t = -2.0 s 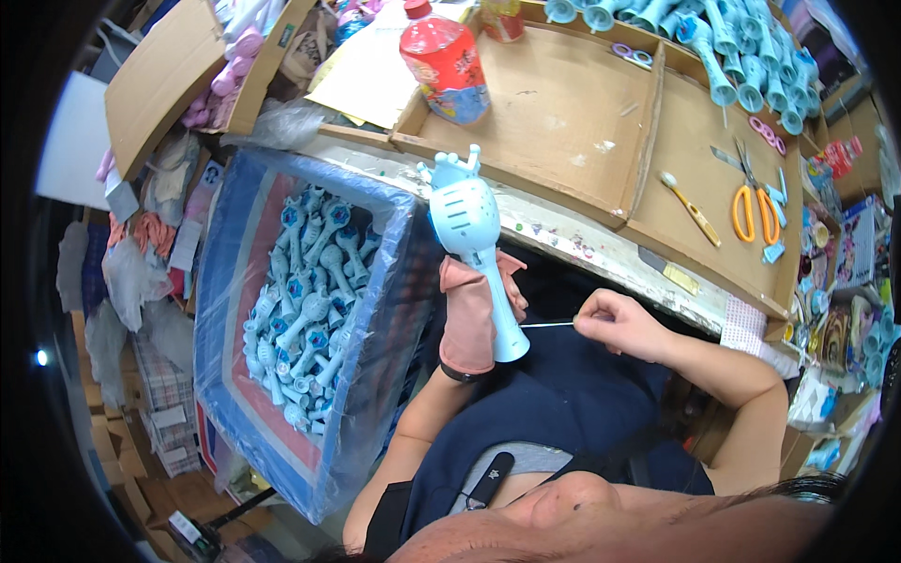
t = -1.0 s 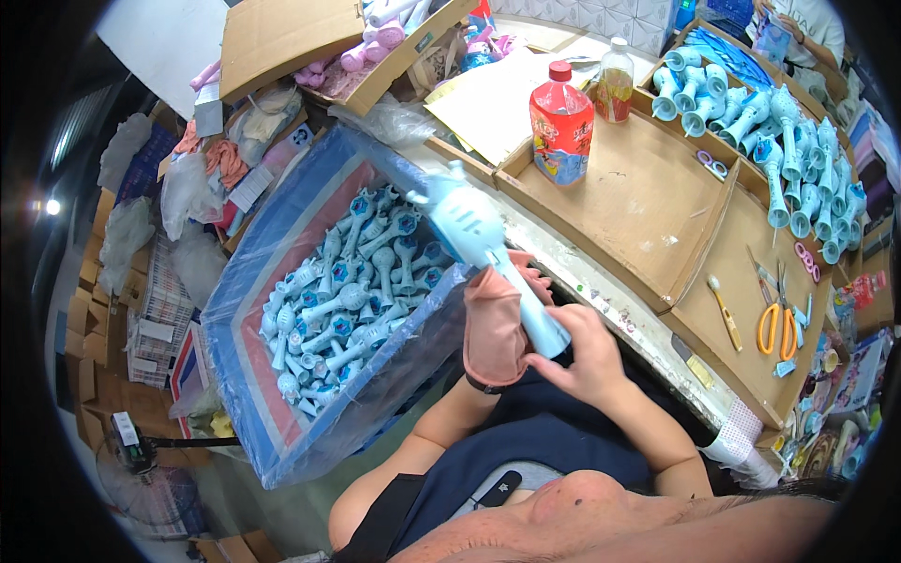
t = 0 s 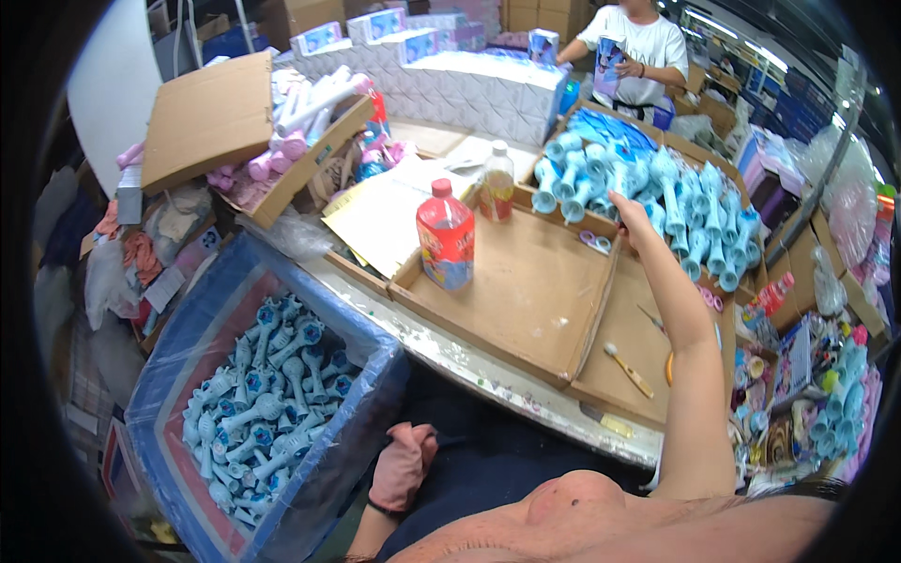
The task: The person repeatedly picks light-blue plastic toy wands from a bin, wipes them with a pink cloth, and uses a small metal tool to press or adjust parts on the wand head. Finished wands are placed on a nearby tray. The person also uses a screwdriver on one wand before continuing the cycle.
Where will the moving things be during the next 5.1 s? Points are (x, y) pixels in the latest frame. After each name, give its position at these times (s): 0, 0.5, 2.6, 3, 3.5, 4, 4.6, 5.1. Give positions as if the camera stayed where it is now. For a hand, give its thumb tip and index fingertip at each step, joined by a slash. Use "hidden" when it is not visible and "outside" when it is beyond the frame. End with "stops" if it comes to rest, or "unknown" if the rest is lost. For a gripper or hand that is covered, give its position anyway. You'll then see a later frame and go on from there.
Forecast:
light-blue toy wand: hidden hidden (292, 305) (375, 409) (409, 428) (393, 387) (399, 420) (452, 439)
pink cloth: (403, 464) (371, 449) (247, 437) (315, 409) (342, 416) (353, 430) (373, 427) (365, 421)
left hand: (425, 438)/(418, 433) (337, 405)/(407, 415) (242, 425)/(255, 407) (284, 385)/(313, 359) (358, 387)/(392, 377) (332, 382)/(377, 366) (351, 368)/(403, 391) (399, 389)/(408, 386)
right hand: (609, 190)/(611, 210) (502, 285)/(491, 242) (283, 268)/(284, 271) (426, 437)/(414, 415) (451, 484)/(452, 468) (420, 445)/(436, 427) (430, 486)/(434, 481) (476, 483)/(481, 463)

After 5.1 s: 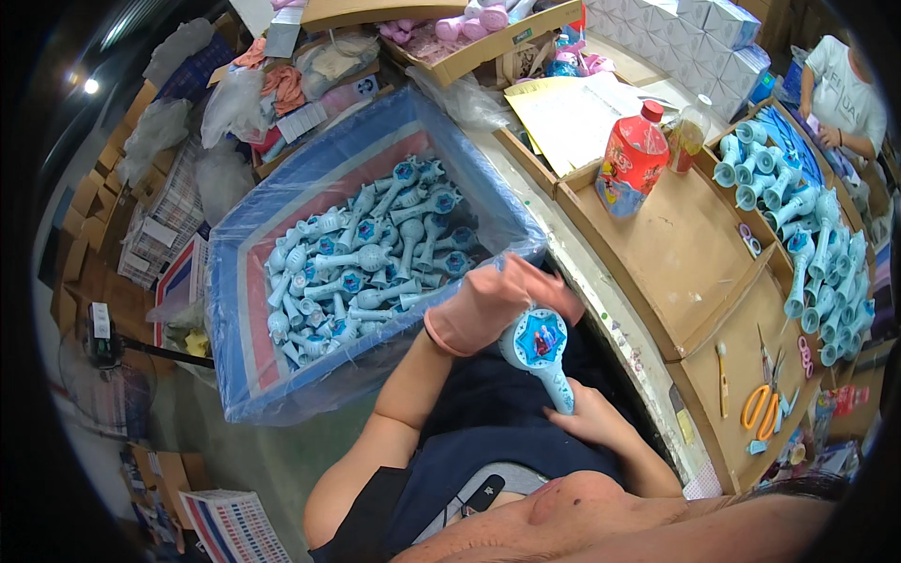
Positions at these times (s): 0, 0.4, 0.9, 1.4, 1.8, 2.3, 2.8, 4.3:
light-blue toy wand: (545, 359) (549, 364) (547, 358) (559, 344) (564, 370) (565, 362) (539, 315) (607, 304)
pink cloth: (487, 305) (506, 309) (493, 301) (488, 284) (499, 345) (503, 345) (505, 329) (531, 374)
left hand: (541, 287)/(546, 288) (551, 311)/(541, 309) (525, 282)/(543, 289) (510, 262)/(542, 268) (571, 352)/(600, 338) (550, 304)/(592, 332) (510, 282)/(557, 286) (589, 362)/(580, 333)
right hand: (542, 412)/(556, 395) (553, 417)/(570, 406) (554, 414)/(576, 403) (556, 382)/(569, 365) (557, 350)/(557, 332) (562, 355)/(572, 344) (521, 378)/(531, 362) (631, 244)/(642, 228)

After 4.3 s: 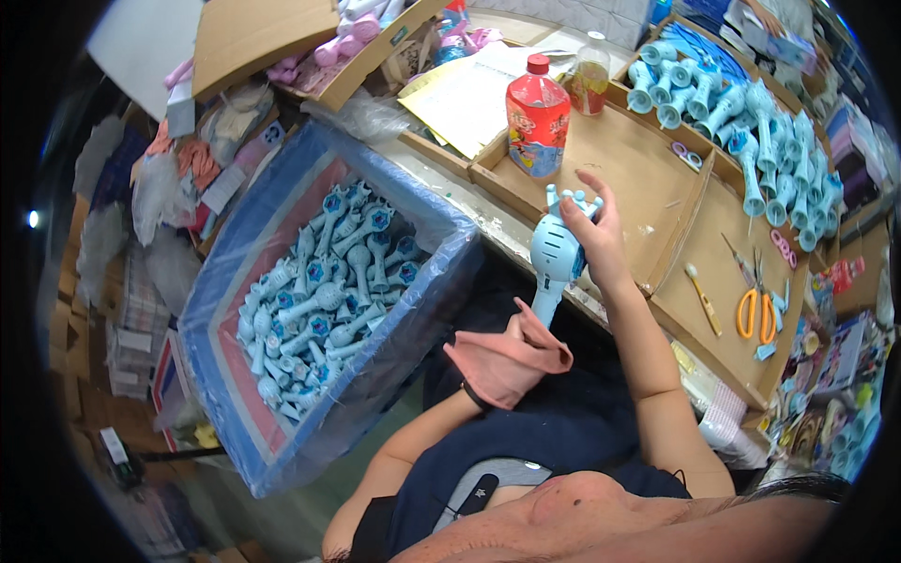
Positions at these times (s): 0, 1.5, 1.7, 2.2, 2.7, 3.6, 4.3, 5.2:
light-blue toy wand: (555, 267) (551, 284) (540, 276) (553, 266) (503, 325) (512, 319) (530, 352) (552, 318)
pink cloth: (507, 359) (505, 352) (495, 346) (492, 342) (453, 323) (458, 314) (462, 306) (508, 326)
left hand: (559, 329)/(540, 303) (535, 310)/(561, 339) (531, 307)/(549, 323) (522, 305)/(547, 324) (451, 266)/(498, 254) (464, 269)/(493, 266) (465, 268)/(515, 284) (542, 284)/(572, 280)
right hand: (557, 201)/(568, 181) (593, 226)/(551, 216) (576, 239)/(524, 250) (557, 260)/(535, 262) (495, 363)/(519, 333) (519, 356)/(533, 327) (529, 390)/(523, 357) (533, 362)/(551, 319)

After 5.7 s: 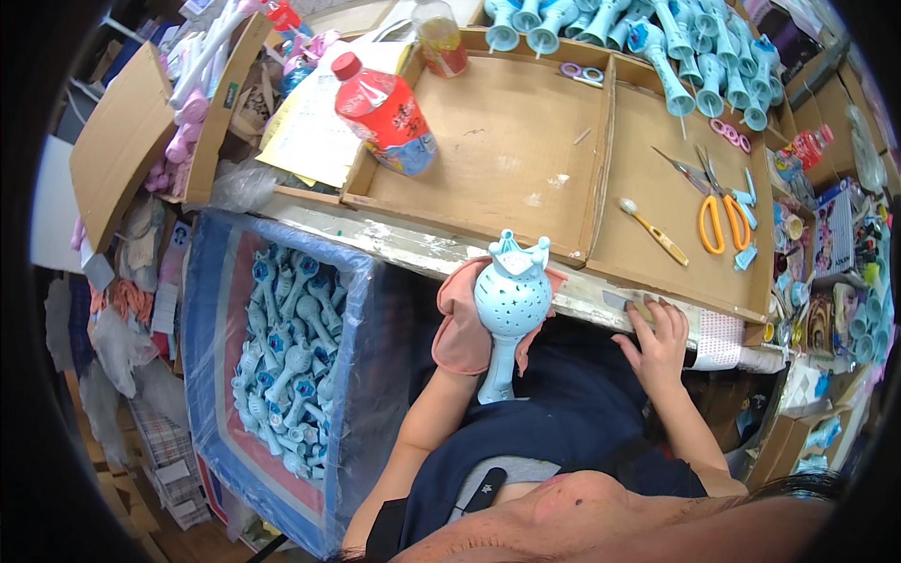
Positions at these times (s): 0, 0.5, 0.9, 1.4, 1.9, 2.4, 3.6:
light-blue toy wand: (508, 315) (529, 312) (528, 312) (527, 311) (532, 306) (539, 298) (546, 295)
pink cloth: (463, 318) (487, 331) (487, 329) (485, 327) (492, 332) (496, 337) (501, 334)
small metal blade with yellowish handle: (632, 305) (602, 271) (605, 259) (611, 242) (601, 254) (588, 258) (597, 230)
left hand: (479, 264)/(536, 271) (502, 294)/(522, 289) (498, 290)/(531, 297) (493, 286)/(533, 300) (508, 296)/(516, 272) (478, 311)/(524, 306) (486, 289)/(523, 269)
right hand: (623, 335)/(633, 308) (600, 274)/(610, 268) (591, 255)/(604, 250) (599, 254)/(608, 249) (601, 250)/(612, 247) (586, 260)/(596, 254) (594, 245)/(605, 240)

